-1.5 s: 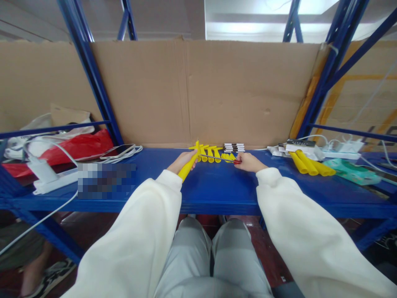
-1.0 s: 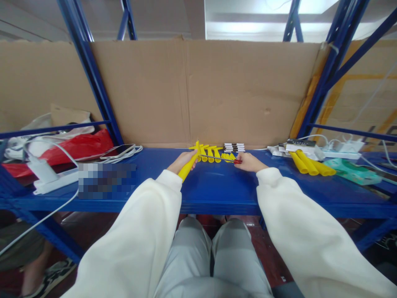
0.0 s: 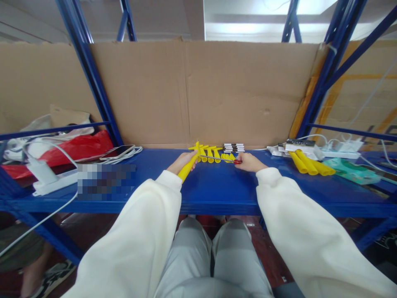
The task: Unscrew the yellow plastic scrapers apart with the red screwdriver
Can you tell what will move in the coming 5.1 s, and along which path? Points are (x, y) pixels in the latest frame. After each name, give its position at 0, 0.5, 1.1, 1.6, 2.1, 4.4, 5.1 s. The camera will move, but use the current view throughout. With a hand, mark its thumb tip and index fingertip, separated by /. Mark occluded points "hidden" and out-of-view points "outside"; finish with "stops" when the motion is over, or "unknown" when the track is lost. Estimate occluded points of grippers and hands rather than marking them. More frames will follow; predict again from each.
yellow plastic scraper: (190, 162) (191, 163) (190, 162) (190, 162) (190, 162) (228, 158) (237, 159)
left hand: (198, 150)/(197, 160) (198, 150)/(196, 159) (195, 150)/(197, 158) (195, 150)/(197, 157) (195, 149)/(197, 157) (229, 146)/(233, 150) (240, 148)/(245, 151)
right hand: (237, 165)/(236, 163) (237, 165)/(237, 164) (237, 168)/(237, 167) (237, 170)/(236, 169) (210, 166)/(212, 167) (248, 159)/(247, 161) (249, 161)/(243, 161)

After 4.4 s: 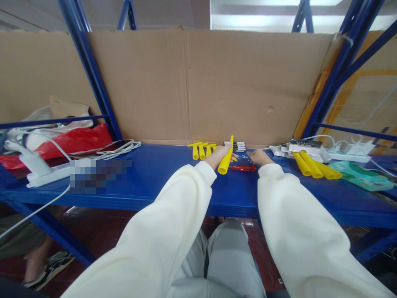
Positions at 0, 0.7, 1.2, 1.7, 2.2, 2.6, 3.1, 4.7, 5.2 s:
yellow plastic scraper: (228, 156) (238, 158) (236, 158) (215, 149) (193, 155) (196, 159) (197, 163) (197, 161) (196, 158)
left hand: (230, 144)/(234, 148) (241, 146)/(246, 150) (239, 149)/(245, 152) (217, 136)/(222, 139) (193, 141)/(198, 143) (201, 143)/(202, 141) (207, 152)/(205, 144) (205, 150)/(205, 144) (200, 146)/(201, 141)
right hand: (250, 159)/(248, 160) (250, 161)/(244, 160) (248, 160)/(243, 158) (248, 157)/(243, 155) (247, 158)/(241, 159) (245, 160)/(237, 162) (244, 160)/(236, 159) (240, 159)/(236, 160) (239, 161)/(242, 163)

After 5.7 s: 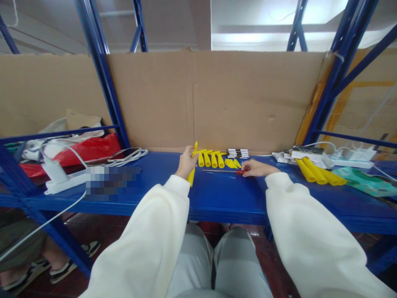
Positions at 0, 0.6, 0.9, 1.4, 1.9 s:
red-handled screwdriver: (234, 172) (228, 163) stops
left hand: (198, 154)/(195, 149) (192, 161)/(191, 156) stops
right hand: (241, 176)/(243, 173) (233, 166)/(233, 166) (230, 166)/(229, 166) stops

